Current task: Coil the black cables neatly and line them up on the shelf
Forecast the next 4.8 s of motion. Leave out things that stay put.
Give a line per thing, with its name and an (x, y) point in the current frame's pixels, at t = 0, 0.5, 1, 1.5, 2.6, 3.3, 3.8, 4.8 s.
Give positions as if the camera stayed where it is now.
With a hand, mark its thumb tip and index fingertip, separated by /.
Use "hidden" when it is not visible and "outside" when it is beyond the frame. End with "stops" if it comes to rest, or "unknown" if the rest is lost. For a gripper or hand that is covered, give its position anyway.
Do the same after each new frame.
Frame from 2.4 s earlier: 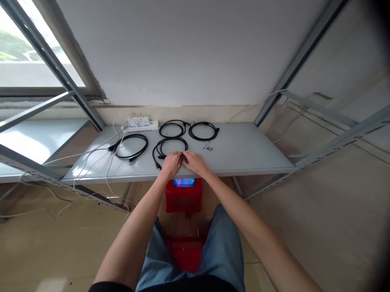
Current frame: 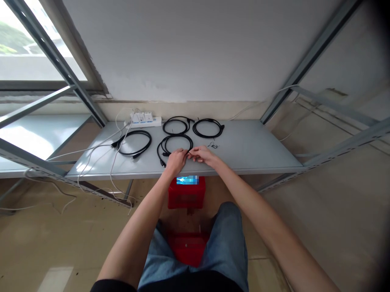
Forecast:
coiled black cable: (176, 146) (175, 146) (176, 146) (176, 147) (202, 124) (245, 131) stops
left hand: (187, 154)/(187, 156) (188, 154)/(188, 154) (187, 154)/(188, 154) (187, 155)/(188, 154) (181, 155)/(186, 136) (182, 156)/(184, 140) (183, 155)/(184, 142) (150, 145)/(144, 141)
right hand: (188, 152)/(189, 154) (190, 154)/(189, 154) (191, 154)/(190, 156) (189, 154)/(191, 155) (213, 128)/(218, 133) (255, 137)/(259, 139) unknown

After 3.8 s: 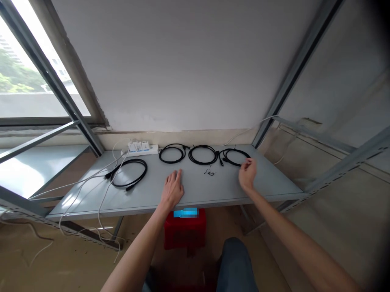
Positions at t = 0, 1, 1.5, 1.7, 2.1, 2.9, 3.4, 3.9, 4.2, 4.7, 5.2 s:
coiled black cable: (129, 173) (129, 173) (147, 176) (164, 176) stops
left hand: (179, 185)/(181, 170) (145, 174)/(140, 170) (160, 183)/(162, 181) (173, 187)/(175, 185) (181, 187)/(178, 189) (174, 190)/(177, 185) (180, 181)/(181, 179) (179, 181)/(179, 180) (178, 179)/(177, 180) (179, 181)/(178, 181) (177, 182)/(177, 186)

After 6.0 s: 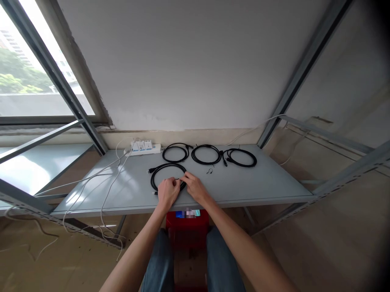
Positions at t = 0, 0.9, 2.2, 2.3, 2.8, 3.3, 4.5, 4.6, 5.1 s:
left hand: (176, 180)/(176, 188) (176, 179)/(177, 183) (184, 183)/(183, 181) (184, 183)/(182, 181) (184, 184)/(182, 176) (184, 184)/(181, 177) (182, 182)/(181, 181) (181, 181)/(180, 181) (178, 180)/(178, 180)
right hand: (189, 182)/(179, 183) (181, 184)/(178, 184) (185, 176)/(182, 179) stops

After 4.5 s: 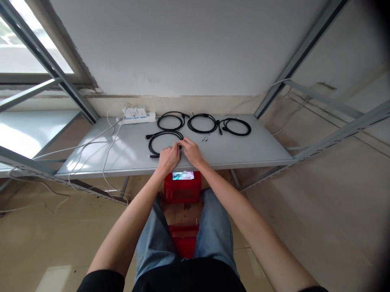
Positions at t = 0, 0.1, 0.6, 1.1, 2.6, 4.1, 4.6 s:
left hand: (178, 148)/(177, 148) (177, 147)/(176, 147) (174, 147)/(175, 147) (174, 148)/(176, 147) (184, 156)/(183, 152) (178, 153)/(176, 151) (179, 153)/(176, 150)

